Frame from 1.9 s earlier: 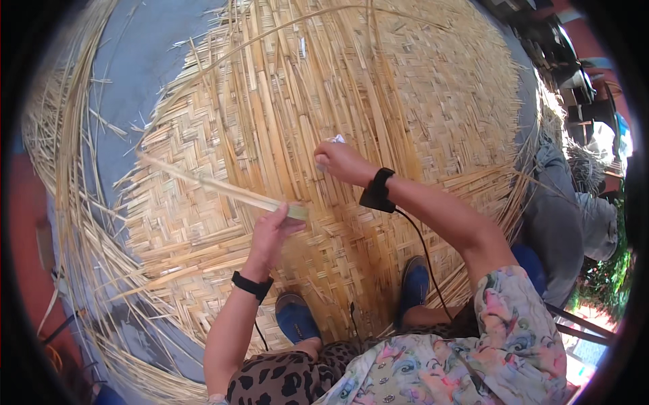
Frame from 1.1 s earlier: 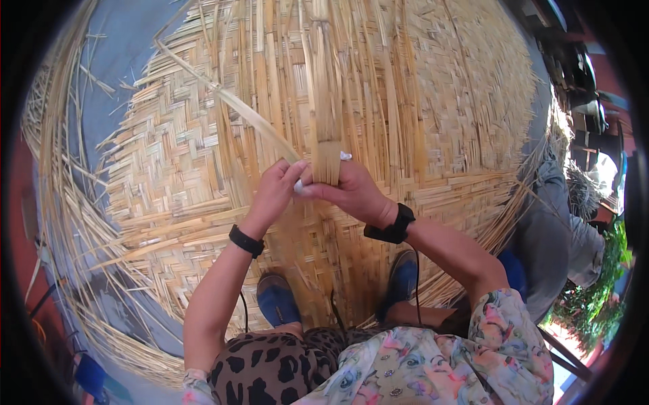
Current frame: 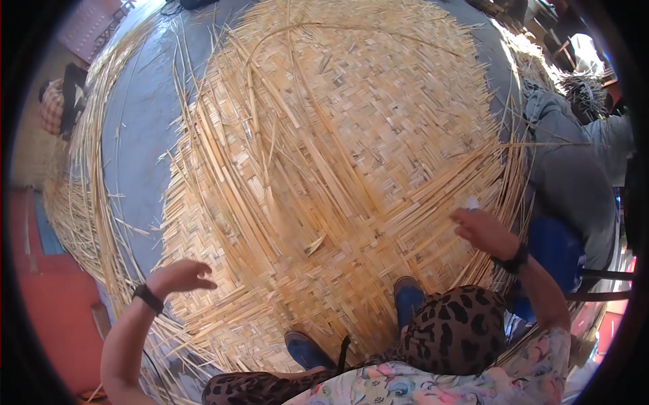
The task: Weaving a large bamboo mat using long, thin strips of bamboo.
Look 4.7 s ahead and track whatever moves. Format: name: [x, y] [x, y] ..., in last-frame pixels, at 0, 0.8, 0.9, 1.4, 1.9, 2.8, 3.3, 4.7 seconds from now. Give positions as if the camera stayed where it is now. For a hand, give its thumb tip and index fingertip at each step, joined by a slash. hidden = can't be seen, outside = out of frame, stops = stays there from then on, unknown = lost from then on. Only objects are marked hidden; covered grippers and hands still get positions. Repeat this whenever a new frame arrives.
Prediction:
bunch of long flat bamboo strips: hidden [202, 131] [281, 126] hidden hidden hidden hidden hidden
long flexible bamboo strip: hidden hidden hidden hidden [245, 250] hidden hidden [259, 227]
left hand: [215, 288]/[208, 274] [271, 164]/[269, 137] [324, 176]/[331, 163] [255, 220]/[226, 220] [278, 246]/[291, 246] [311, 237]/[312, 237] [310, 239]/[305, 236] [341, 221]/[331, 219]
right hand: [458, 230]/[455, 215] [374, 282]/[374, 279] [374, 281]/[374, 279] [374, 222]/[367, 219] [314, 215]/[312, 206] [327, 214]/[320, 185] [335, 225]/[338, 218] [339, 200]/[330, 199]

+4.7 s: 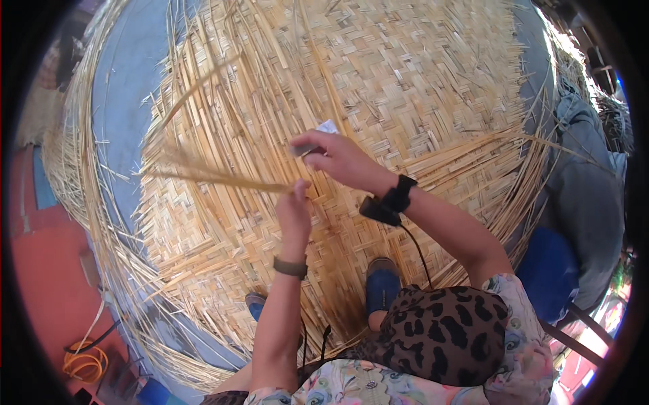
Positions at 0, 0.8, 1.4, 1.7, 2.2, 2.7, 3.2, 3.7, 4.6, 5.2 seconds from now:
long flexible bamboo strip: [223, 179] [237, 146] [349, 150] [312, 175] [249, 152] [297, 98] [371, 76] [452, 130] [591, 182] [536, 154]
left hand: [317, 182]/[308, 177] [304, 178]/[311, 172] [337, 168]/[330, 155] [294, 172]/[313, 176] [297, 178]/[316, 178] [326, 146]/[334, 150] [362, 218]/[348, 185] [364, 219]/[355, 187] [359, 218]/[347, 179] [357, 219]/[342, 179]
right hand: [313, 158]/[304, 155] [276, 199]/[274, 180] [359, 144]/[356, 136] [346, 151]/[351, 146] [321, 121]/[331, 114] [318, 150]/[315, 123] [431, 96]/[388, 117] [471, 163]/[446, 153] [580, 224]/[577, 223] [478, 193]/[485, 182]

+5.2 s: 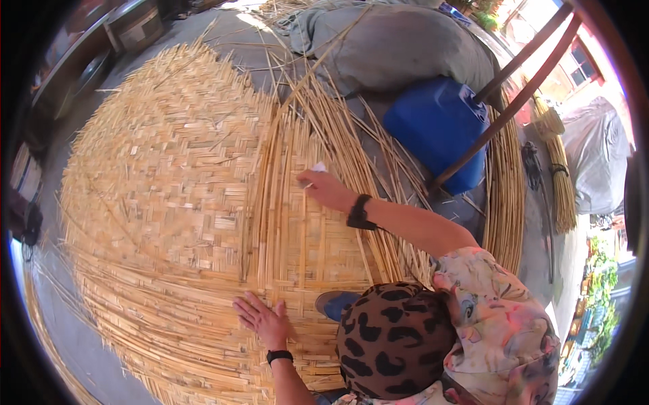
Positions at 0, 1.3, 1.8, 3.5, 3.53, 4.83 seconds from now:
thin narrow bamboo strip: [390, 162] [395, 186] [418, 151] [228, 333] [228, 334] [233, 331]
left hand: [281, 300]/[245, 294] [277, 299]/[243, 290] [276, 302]/[242, 290] [232, 345]/[228, 344] [233, 346]/[228, 345] [241, 345]/[241, 346]
right hand: [306, 188]/[302, 174] [406, 238]/[414, 239] [424, 242]/[424, 245] [235, 305]/[236, 300] [236, 303]/[236, 299] [237, 298]/[236, 296]

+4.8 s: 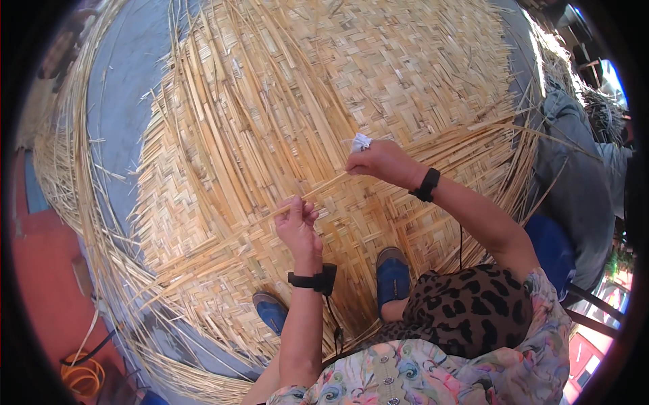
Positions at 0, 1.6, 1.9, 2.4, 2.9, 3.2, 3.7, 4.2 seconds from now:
bunch of wide bamboo strips: hidden [316, 101] [316, 101] [325, 72] [319, 81] [276, 132] hidden hidden
left hand: [295, 199]/[291, 199] [317, 150]/[315, 148] [310, 149]/[311, 148] [292, 118]/[321, 129] [318, 125]/[326, 117] [282, 178]/[278, 171] [210, 230]/[237, 200] [169, 258]/[176, 252]
right hand: [355, 170]/[356, 168] [350, 114]/[340, 114] [348, 110]/[341, 109] [341, 107]/[330, 111] [331, 126]/[320, 130] [359, 135]/[356, 133] [376, 152]/[379, 150] [369, 151]/[370, 147]

